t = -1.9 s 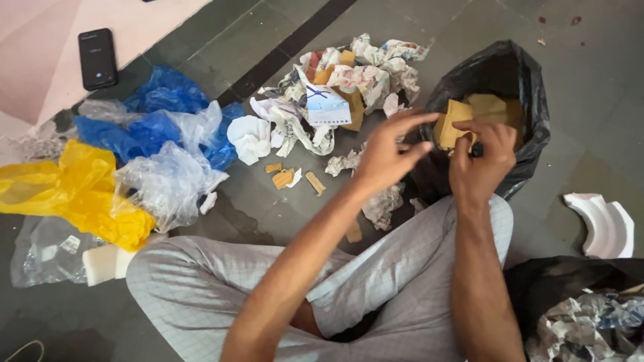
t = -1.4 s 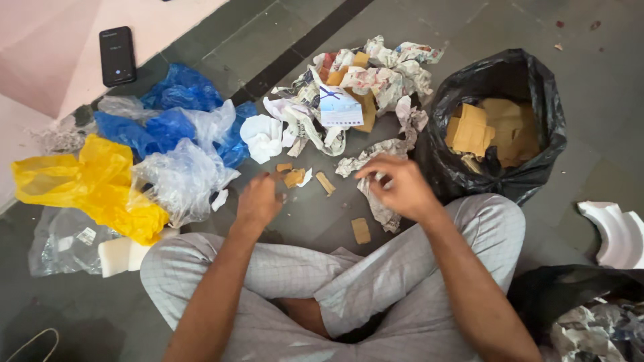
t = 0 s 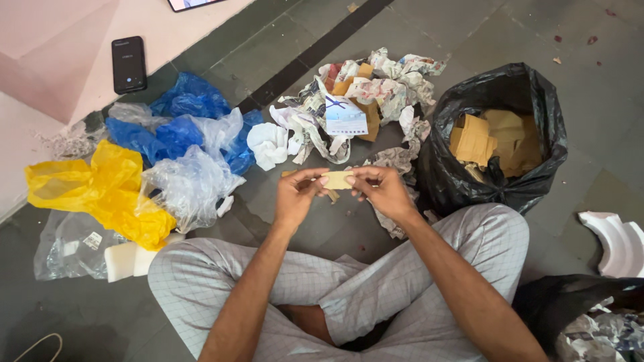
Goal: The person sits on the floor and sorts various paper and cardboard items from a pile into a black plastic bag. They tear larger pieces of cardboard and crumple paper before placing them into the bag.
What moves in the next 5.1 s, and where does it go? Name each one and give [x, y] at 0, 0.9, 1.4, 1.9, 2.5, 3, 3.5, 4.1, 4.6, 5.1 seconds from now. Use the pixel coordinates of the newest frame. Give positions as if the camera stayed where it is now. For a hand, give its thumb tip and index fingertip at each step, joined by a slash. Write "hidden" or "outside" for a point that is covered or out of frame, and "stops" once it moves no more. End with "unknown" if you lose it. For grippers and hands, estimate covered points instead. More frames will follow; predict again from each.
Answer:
small rectangular cardboard piece: [338, 180] [367, 154] [482, 152] [487, 140] stops
narrow cardboard strip: [331, 194] [331, 194] [329, 188] [330, 192] [352, 173] [365, 161] [385, 153] [388, 144] hidden hidden
torn tan cardboard scrap: [298, 183] [298, 183] [298, 183] [298, 183] [301, 182] [302, 181] [323, 150] [343, 174] [349, 208] [371, 171]
left hand: [326, 180]/[327, 170] [335, 195]/[336, 177] [322, 210]/[334, 197] [324, 194]/[327, 193] [323, 172]/[325, 164] [298, 191]/[296, 175] [328, 157]/[332, 140] [336, 178]/[348, 166] [354, 208]/[363, 204] [360, 178]/[361, 171]
right hand: [349, 180]/[346, 175] [386, 160]/[386, 152] [473, 145]/[484, 130] [486, 141]/[492, 126] [354, 183]/[355, 168] [367, 172]/[367, 161] [390, 159]/[383, 148] [394, 160]/[395, 151] [494, 135]/[510, 119] [370, 184]/[372, 166]

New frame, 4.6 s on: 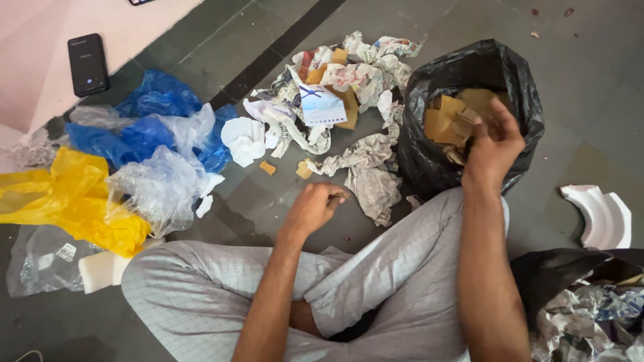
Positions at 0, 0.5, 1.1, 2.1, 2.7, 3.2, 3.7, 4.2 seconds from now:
torn tan cardboard scrap: [333, 199] [350, 161] [443, 101] hidden hidden hidden hidden hidden
cardboard scrap with white paper: [304, 170] [304, 170] [304, 170] hidden [316, 176] [317, 177] [324, 171] [333, 173]
left hand: [339, 199]/[348, 195] [340, 169]/[341, 162] [396, 139]/[401, 121] [315, 177]/[310, 152] [312, 186]/[307, 156] [317, 183]/[312, 154] [319, 177]/[312, 154] [326, 178]/[317, 158]
right hand: [477, 117]/[492, 100] [351, 174]/[352, 156] [446, 120]/[454, 110] [371, 157]/[369, 148] [341, 214]/[333, 190] [339, 214]/[331, 190] [339, 179]/[341, 152] [348, 169]/[345, 161]

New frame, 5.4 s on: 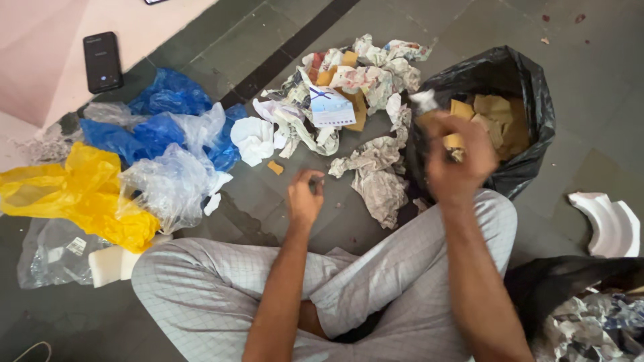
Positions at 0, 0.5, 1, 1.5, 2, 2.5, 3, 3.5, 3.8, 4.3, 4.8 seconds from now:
cardboard scrap with white paper: [426, 104] [462, 127] stops
tiny orange cardboard scrap: [275, 167] [285, 169] [296, 171] [326, 173] [337, 159] [415, 119] hidden hidden hidden hidden hidden
white tissue sheet: [253, 140] [253, 140] [253, 140] [253, 140] [254, 149] [288, 176] [293, 175] [323, 166] [332, 171] [321, 167] [324, 179]
left hand: [321, 183]/[320, 174] [284, 182]/[273, 162] [303, 170]/[299, 158] [319, 173]/[315, 157] [280, 178]/[273, 164] [279, 162]/[275, 157] [283, 161]/[279, 160] [317, 179]/[314, 145] [305, 191]/[315, 147] [289, 190]/[285, 140] [347, 200]/[320, 155]
right hand: [439, 129]/[444, 120] [483, 125]/[497, 100] [342, 174]/[341, 155] [336, 178]/[332, 167] [349, 164]/[345, 155] [419, 131]/[423, 120] [466, 124]/[481, 113] [336, 170]/[338, 142] [349, 171]/[351, 150] [355, 163]/[356, 133] [341, 186]/[329, 175]

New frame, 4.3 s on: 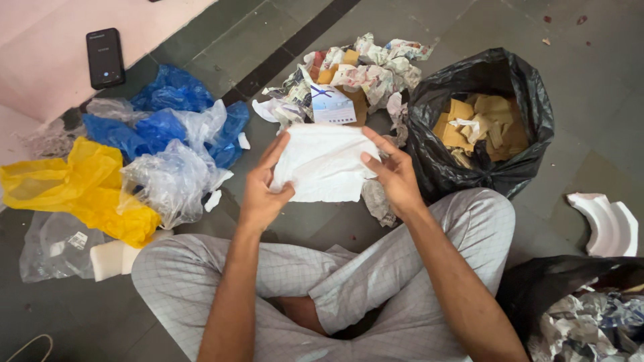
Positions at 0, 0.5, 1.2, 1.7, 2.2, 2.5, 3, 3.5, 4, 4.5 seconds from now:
white tissue sheet: [325, 163] [327, 175] [478, 119] [466, 119] [476, 127] stops
crumpled newspaper sheet: [378, 202] [378, 202] [378, 202] [378, 202] [378, 202] [380, 183] [345, 190] [335, 179] [354, 150] [355, 159]
left hand: [293, 186]/[290, 136] [351, 197]/[325, 151] [337, 195]/[335, 171] [337, 202]/[336, 180] [349, 233]/[364, 216] [345, 232]/[355, 208] [354, 202]/[341, 176] [312, 165]/[313, 174] [299, 165]/[303, 172] [308, 190]/[306, 159]
right hand: [359, 159]/[361, 129] [345, 183]/[333, 172] [452, 145]/[473, 116] [466, 133]/[485, 102] [372, 180]/[357, 162] [373, 220]/[366, 203] [351, 197]/[347, 179] [373, 144]/[375, 149] [399, 136]/[398, 123] [416, 126]/[416, 127]

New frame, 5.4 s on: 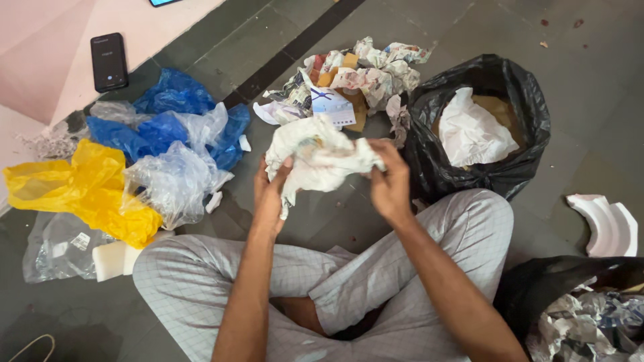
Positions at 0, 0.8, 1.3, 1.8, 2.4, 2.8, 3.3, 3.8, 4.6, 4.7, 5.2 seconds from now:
crumpled newspaper sheet: [320, 156] [340, 188] [348, 202] [354, 203] [408, 167] [490, 121] [447, 105] [460, 131] [446, 120] [444, 121] [465, 114]
left hand: [284, 168]/[278, 152] [350, 196]/[331, 181] [360, 206]/[350, 189] [367, 199]/[357, 197] [379, 205]/[356, 161] [393, 180]/[385, 146] [430, 130]/[420, 106] [414, 147]/[424, 118] [327, 212]/[333, 205] [307, 209]/[311, 201] [305, 203]/[307, 195]
right hand: [375, 168]/[362, 144] [333, 198]/[327, 181] [359, 166]/[322, 180] [362, 165]/[335, 183] [431, 135]/[406, 159] [529, 105]/[500, 107] [431, 139]/[430, 103] [423, 152]/[416, 125] [446, 148]/[457, 101] [443, 150]/[457, 109] [366, 205]/[369, 198]

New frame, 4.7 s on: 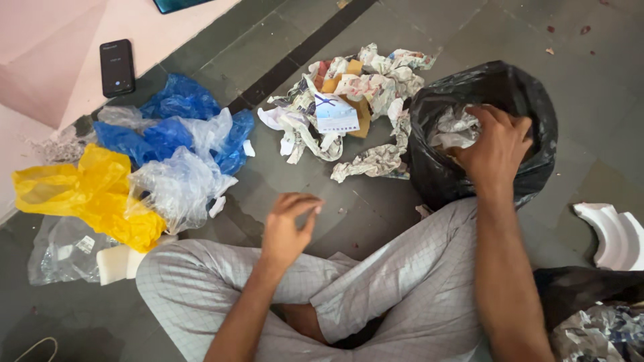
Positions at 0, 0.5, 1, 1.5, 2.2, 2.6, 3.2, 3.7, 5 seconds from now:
crumpled newspaper sheet: [458, 123] [484, 115] stops
off-white paper strip with orange print: [423, 211] [417, 206] [413, 202] [410, 199] [346, 185] [334, 172] [318, 193] [320, 207] [317, 218]
black plastic bag with cardboard scraps: [483, 135] [483, 135] [502, 128] stops
left hand: [317, 209]/[321, 201] [314, 203]/[316, 195] [321, 209]/[326, 202] [326, 216]/[330, 211] [327, 205]/[320, 189] [302, 190]/[306, 183] [328, 204]/[311, 175] [314, 204]/[323, 184] [327, 207]/[325, 197]
right hand: [454, 152]/[469, 111] [374, 207]/[377, 200] [421, 211]/[422, 206] [396, 187]/[390, 175] [363, 166]/[362, 149] [378, 152]/[371, 141] [328, 195]/[323, 171] [387, 191]/[388, 168] [404, 214]/[416, 208]

